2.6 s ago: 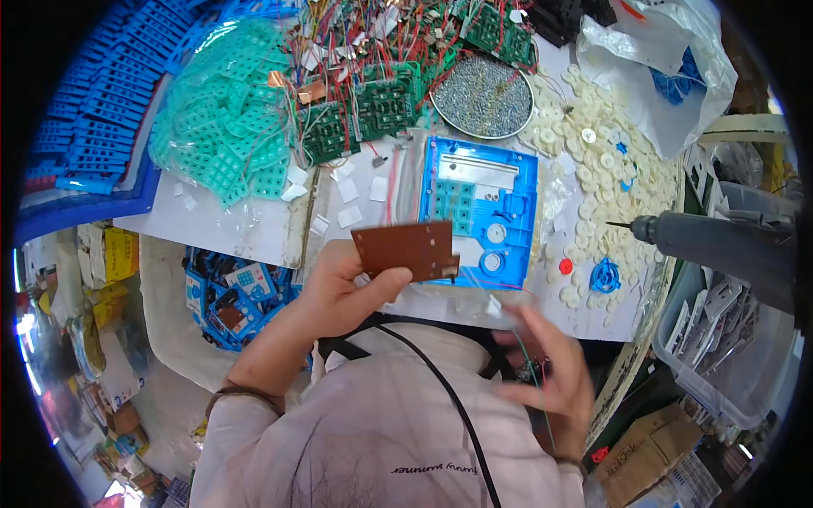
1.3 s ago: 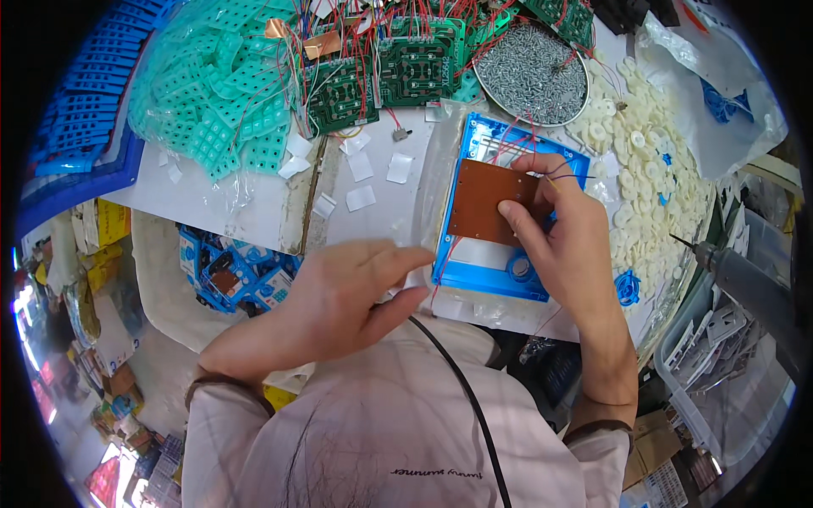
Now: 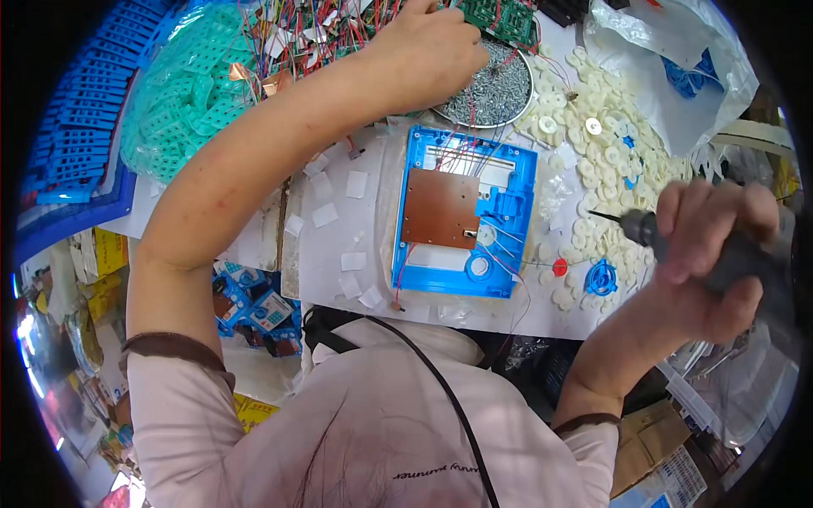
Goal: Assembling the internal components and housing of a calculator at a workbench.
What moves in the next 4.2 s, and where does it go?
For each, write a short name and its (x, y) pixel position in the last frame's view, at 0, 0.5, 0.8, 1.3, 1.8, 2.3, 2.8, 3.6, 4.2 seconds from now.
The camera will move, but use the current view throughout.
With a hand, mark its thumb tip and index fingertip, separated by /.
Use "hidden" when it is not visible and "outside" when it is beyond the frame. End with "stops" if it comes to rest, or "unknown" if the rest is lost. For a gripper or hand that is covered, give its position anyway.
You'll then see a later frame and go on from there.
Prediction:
gray electric screwdriver: (718, 257) (697, 281) (657, 352) (641, 339) (632, 334) (655, 284) (644, 223) (651, 246) (658, 319)
left hand: (464, 72)/(457, 69) (452, 106)/(444, 102) (454, 260)/(449, 259) (454, 257)/(447, 253) (442, 285)/(436, 274) (418, 260)/(396, 239) (424, 271)/(411, 261) (432, 262)/(421, 252) (464, 249)/(449, 250)
right hand: (765, 303)/(761, 145) (674, 282)/(695, 212) (601, 395)/(650, 327) (544, 378)/(595, 305) (507, 380)/(556, 291) (563, 276)/(601, 221) (514, 186)/(553, 149) (543, 210)/(585, 172) (619, 338)/(647, 272)

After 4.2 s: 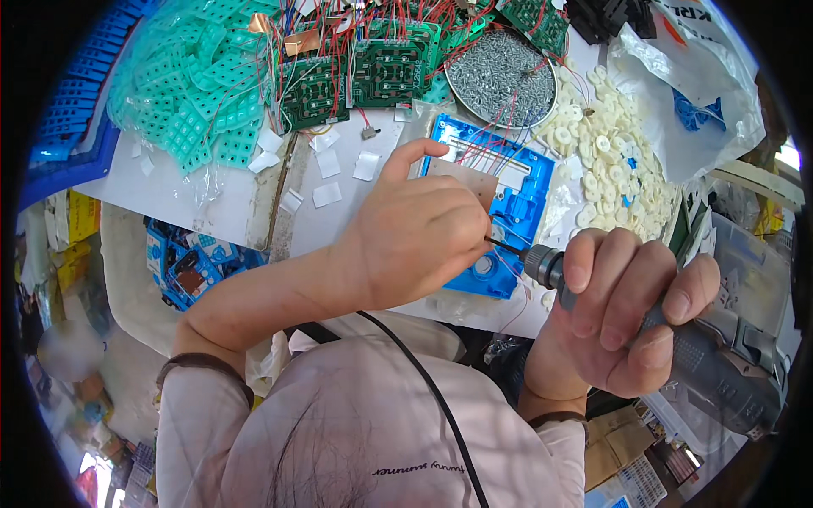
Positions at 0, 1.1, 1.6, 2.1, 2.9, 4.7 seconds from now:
gray electric screwdriver: (661, 337) (644, 261) (665, 312) (675, 310) (661, 312) (626, 249)
left hand: (474, 248)/(464, 249) (443, 237)/(445, 230) (474, 234)/(473, 218) (481, 226)/(484, 209) (492, 120)/(489, 107) (415, 262)/(422, 235)
right hand: (656, 356)/(678, 302) (566, 250)/(593, 208) (680, 369)/(674, 276) (704, 375)/(705, 281) (656, 351)/(657, 264) (531, 237)/(552, 174)

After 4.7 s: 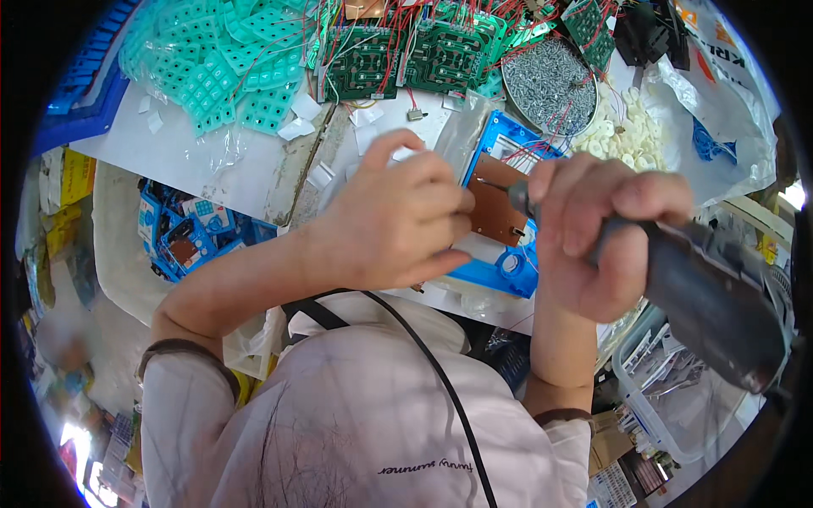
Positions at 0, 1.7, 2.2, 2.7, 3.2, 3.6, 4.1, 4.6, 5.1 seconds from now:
gray electric screwdriver: (667, 273) (707, 318) stops
left hand: (447, 254)/(461, 228) (465, 246)/(480, 239) (461, 248)/(477, 237) (461, 241)/(467, 230) (468, 238)/(477, 226) (469, 230)/(473, 224) (468, 222)/(472, 218) stops
right hand: (618, 258)/(635, 204) (506, 254)/(513, 240) (483, 259)/(497, 250) (502, 253)/(504, 234) (498, 225)/(508, 217) (498, 235)/(507, 226) (502, 229)/(509, 222) (503, 228)/(511, 222) (509, 225)/(518, 216)

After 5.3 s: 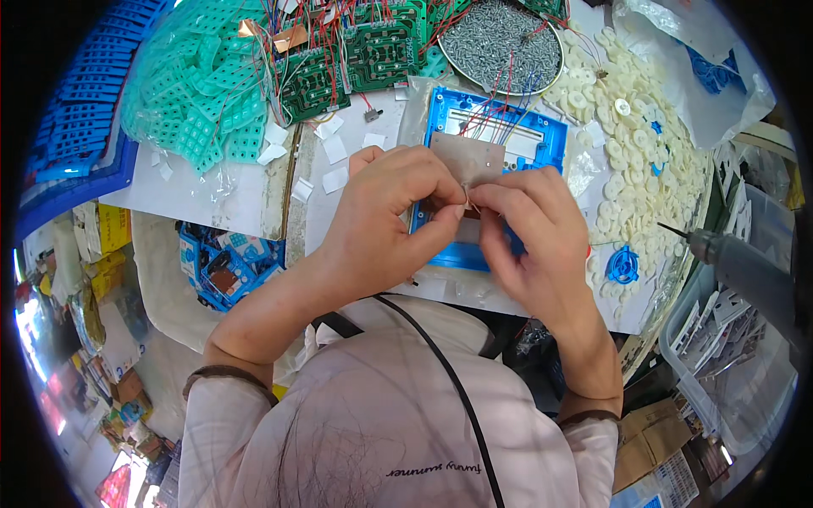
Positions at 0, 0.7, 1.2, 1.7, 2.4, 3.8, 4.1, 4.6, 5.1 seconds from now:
left hand: (449, 215)/(449, 210) (466, 196)/(464, 200) (448, 223)/(444, 211) (443, 228)/(440, 219) (446, 226)/(444, 217) (402, 267)/(384, 262) (413, 280)/(397, 286) (456, 220)/(450, 239) (473, 251)/(466, 263)
right hand: (482, 213)/(485, 196) (475, 240)/(470, 221) (480, 243)/(473, 226) (490, 253)/(481, 233) (485, 246)/(477, 228) (459, 275)/(442, 218) (460, 281)/(435, 225) (450, 279)/(450, 240) (486, 273)/(498, 249)

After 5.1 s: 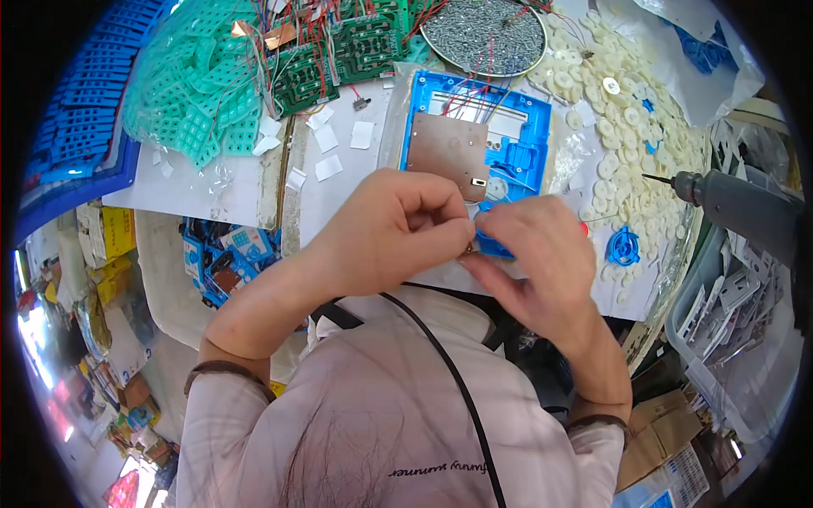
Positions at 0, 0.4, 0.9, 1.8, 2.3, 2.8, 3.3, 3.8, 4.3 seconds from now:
left hand: (461, 228)/(455, 241) (438, 227)/(455, 200) (451, 249)/(474, 220) (458, 206)/(467, 202) (462, 218)/(465, 219) (461, 215)/(462, 213) (459, 220)/(461, 205) (450, 266)/(464, 248) (428, 257)/(437, 246)
right hand: (477, 252)/(486, 224) (504, 252)/(508, 234) (507, 259)/(521, 262) (515, 258)/(524, 260) (512, 256)/(522, 259) (504, 253)/(522, 257) (505, 256)/(523, 259) (512, 260)/(521, 259) (512, 263)/(517, 263)

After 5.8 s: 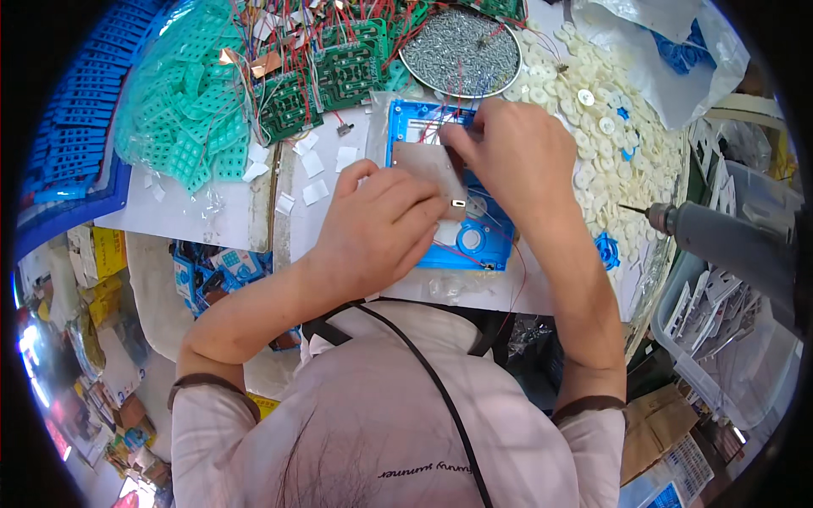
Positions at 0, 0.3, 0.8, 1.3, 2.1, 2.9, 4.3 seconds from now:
left hand: (424, 228)/(444, 205) (424, 204)/(432, 183) (437, 93)/(427, 86) (428, 107)/(426, 100) (457, 150)/(468, 137) (453, 111)/(443, 100) (451, 158)/(460, 148)
right hand: (462, 129)/(485, 136) (469, 145)/(475, 145) (445, 233)/(438, 194) (467, 121)/(466, 108) (423, 89)/(411, 81) (481, 138)/(468, 138) (483, 211)/(483, 206)

